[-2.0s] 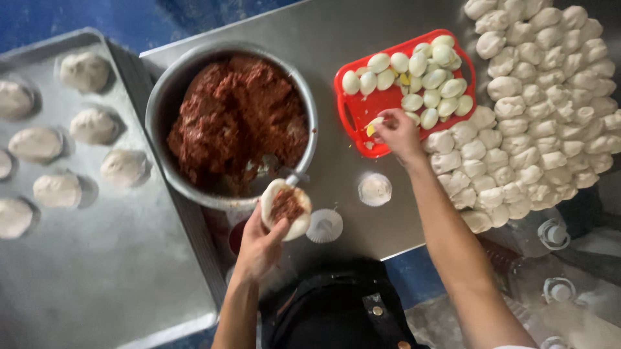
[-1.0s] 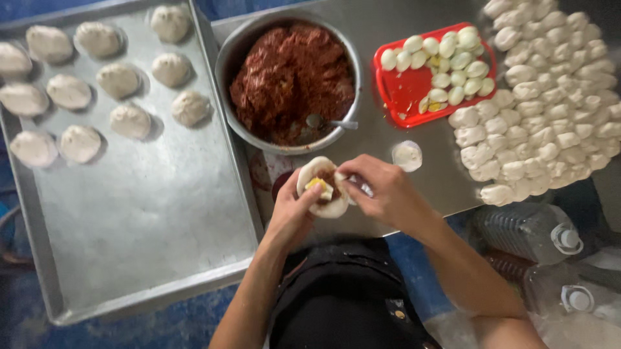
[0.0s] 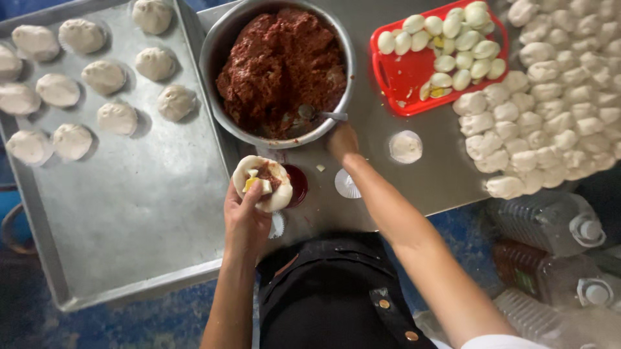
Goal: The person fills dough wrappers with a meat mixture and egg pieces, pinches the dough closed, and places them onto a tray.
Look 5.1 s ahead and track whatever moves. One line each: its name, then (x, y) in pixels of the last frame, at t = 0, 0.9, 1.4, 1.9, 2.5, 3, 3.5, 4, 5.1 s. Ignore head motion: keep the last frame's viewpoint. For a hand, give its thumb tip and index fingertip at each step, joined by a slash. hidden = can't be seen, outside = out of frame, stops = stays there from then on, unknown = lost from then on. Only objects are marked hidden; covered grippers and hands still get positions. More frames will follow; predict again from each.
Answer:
dough wrapper with meat and egg filling: (263, 182) (279, 179) (309, 171) (312, 163) (315, 148) (327, 157) (338, 164) (347, 171) (353, 155)
boiled egg wedge: (257, 184) (266, 188) (296, 182) (300, 180) (322, 161) (332, 171) (339, 168) hidden hidden
left hand: (256, 182)/(257, 163) (265, 187)/(268, 162) (297, 181)/(306, 156) (300, 181)/(311, 150) (324, 161)/(317, 130) (334, 169)/(331, 136) (347, 168)/(347, 142) (357, 170)/(363, 151) (351, 172)/(350, 137)
right hand: (330, 134)/(329, 124) (318, 161)/(316, 154) (310, 190)/(308, 172) (337, 115)/(335, 90) (349, 155)/(344, 134) (362, 161)/(357, 130) (371, 165)/(370, 140) (371, 172)/(372, 154) (374, 166)/(380, 153)

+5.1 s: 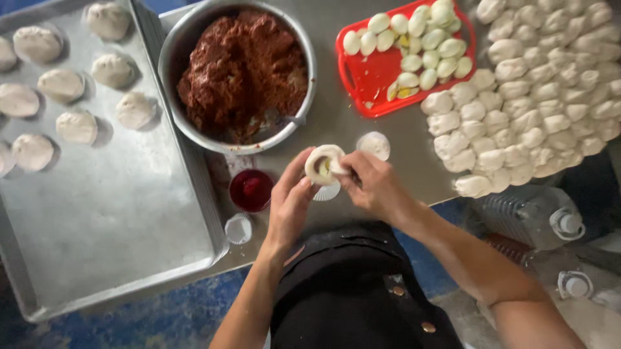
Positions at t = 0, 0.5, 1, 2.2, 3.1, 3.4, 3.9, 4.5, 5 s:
dough wrapper with meat and egg filling: (325, 165) (322, 174) (321, 187) (314, 178) (316, 195) (346, 193) (369, 184) stops
piece of white bun dough: (473, 185) (473, 185) (473, 185) (473, 185) (473, 185) (473, 185) (480, 190) (351, 222) (219, 246)
white paper liner: (326, 190) (326, 190) (326, 190) (326, 190) (308, 195) (342, 194) (368, 185) stops
white paper liner: hidden hidden hidden hidden hidden (310, 187) (326, 191) stops
left hand: (312, 183)/(311, 148) (295, 185)/(312, 152) (291, 195)/(324, 162) (282, 179)/(312, 156) (286, 185)/(315, 183) (281, 171)/(312, 174) (283, 189)/(279, 193) (304, 164)/(340, 148) (225, 167)/(268, 131)
right hand: (337, 175)/(341, 163) (335, 180)/(336, 165) (336, 194)/(336, 181) (333, 193)/(327, 180) (317, 207)/(313, 184) (344, 209)/(351, 178) (453, 186)/(473, 180) (338, 214)/(338, 205) (232, 225)/(255, 150)

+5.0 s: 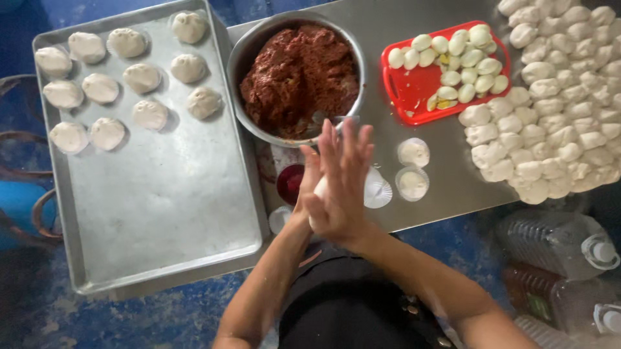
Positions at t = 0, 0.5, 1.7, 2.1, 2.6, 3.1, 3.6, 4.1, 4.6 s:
piece of white bun dough: (320, 197) (292, 187) (261, 172) (259, 152) (266, 120) (240, 134) (263, 152) (249, 138) (258, 163)
metal spoon: (328, 118) (328, 118) (286, 115) (293, 132) (286, 138) (290, 117) (286, 143) (299, 130) (294, 143)
left hand: (295, 153)/(329, 127) (295, 192)/(322, 176) (279, 187)/(275, 178) (271, 167)/(270, 158) (257, 133)/(270, 125) (231, 150)/(241, 145) (259, 162)/(267, 157) (246, 150)/(253, 146) (257, 174)/(261, 169)
right hand: (315, 192)/(341, 129) (320, 207)/(326, 195) (312, 130)/(307, 122) (302, 146)/(298, 143) (316, 153)/(304, 140) (307, 123)/(301, 121) (311, 148)/(302, 145) (324, 141)/(316, 133) (314, 146)/(308, 145)

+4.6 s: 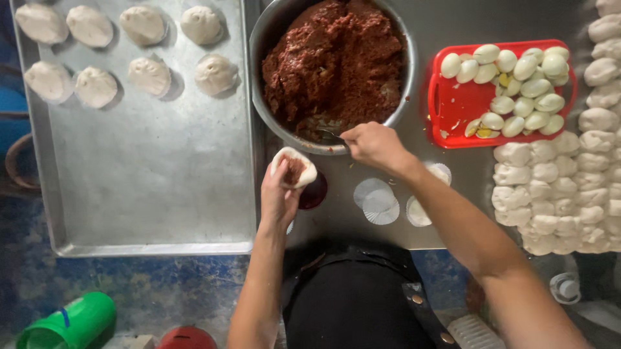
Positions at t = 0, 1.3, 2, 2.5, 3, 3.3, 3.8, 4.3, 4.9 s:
piece of white bun dough: (294, 169) (293, 160) (306, 143) (337, 169) (401, 309) (404, 270) (400, 231) (380, 214) (354, 213)
metal spoon: (331, 133) (317, 137) (344, 135) (359, 120) stops
peeled boiled egg: hidden hidden hidden hidden hidden hidden (520, 104) (476, 200) (381, 209)
left hand: (282, 162)/(288, 154) (272, 152)/(286, 141) (304, 141)/(302, 129) (333, 165)/(338, 156) (405, 267)/(411, 256) (405, 249)/(411, 233) (401, 226)/(401, 216) (385, 209)/(382, 204) (355, 207)/(358, 199)
right hand: (353, 142)/(345, 138) (345, 151)/(334, 141) (364, 167)/(361, 150) (430, 173)/(472, 155) (437, 172)/(463, 160) (488, 157)/(527, 140) (512, 110)/(522, 91) (487, 199)/(474, 189) (376, 217)/(385, 198)

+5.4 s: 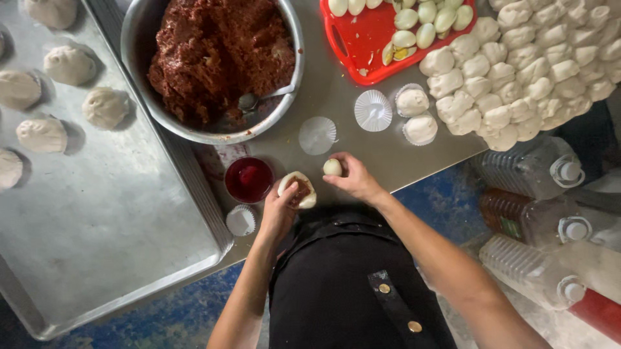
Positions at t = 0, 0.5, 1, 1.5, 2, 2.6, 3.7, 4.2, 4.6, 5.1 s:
piece of white bun dough: (298, 190) (298, 187) (298, 186) (301, 181) (315, 174) (319, 173) (312, 165) (321, 174) (325, 180) (334, 187)
peeled boiled egg: (333, 168) (334, 164) (325, 168) (325, 168) (334, 166) (325, 173) (315, 169) (322, 177) (326, 177) hidden
left hand: (294, 184)/(297, 175) (295, 181)/(298, 172) (295, 180)/(298, 171) (299, 177)/(301, 167) (316, 170)/(317, 160) (316, 171)/(320, 157) (319, 177)/(302, 147) (327, 184)/(317, 154) (328, 184)/(328, 157) (331, 187)/(340, 162)
right hand: (326, 177)/(329, 157) (330, 173)/(331, 155) (326, 176)/(323, 161) (326, 168)/(325, 151) (336, 167)/(333, 157) (332, 178)/(331, 166) (335, 184)/(338, 172) (350, 184)/(355, 170) (347, 184)/(346, 171) (344, 191)/(342, 169)

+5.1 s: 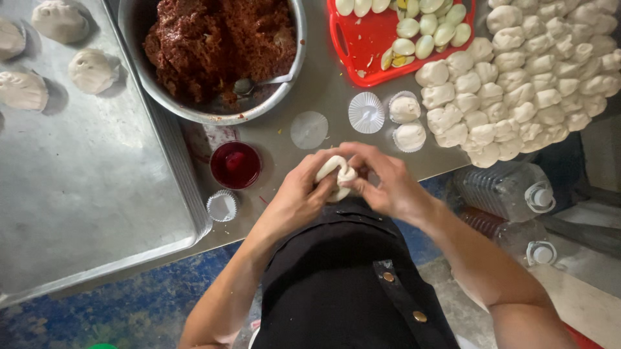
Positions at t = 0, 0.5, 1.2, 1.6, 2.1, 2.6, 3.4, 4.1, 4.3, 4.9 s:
piece of white bun dough: (336, 177) (330, 160) (328, 162) (325, 154) (313, 167) (319, 168) (329, 168) (339, 162) (309, 128) (363, 152)
thin translucent paper liner: (309, 130) (309, 130) (309, 130) (309, 130) (309, 130) (309, 130) (309, 130) (309, 130) (309, 130) (370, 149)
left hand: (333, 177)/(344, 154) (309, 169)/(315, 139) (317, 167)/(319, 143) (311, 181)/(300, 125) (290, 183)/(317, 145) (286, 158)/(326, 137) (313, 164)/(330, 146) (313, 162)/(304, 147) (281, 170)/(282, 156) (286, 165)/(297, 156)
right hand: (345, 182)/(346, 160) (342, 168)/(348, 159) (328, 174)/(330, 158) (327, 172)/(328, 151) (332, 176)/(330, 160) (337, 168)/(338, 157) (339, 173)/(341, 163) (344, 174)/(341, 144) (319, 144)/(310, 122) (362, 170)/(373, 140)

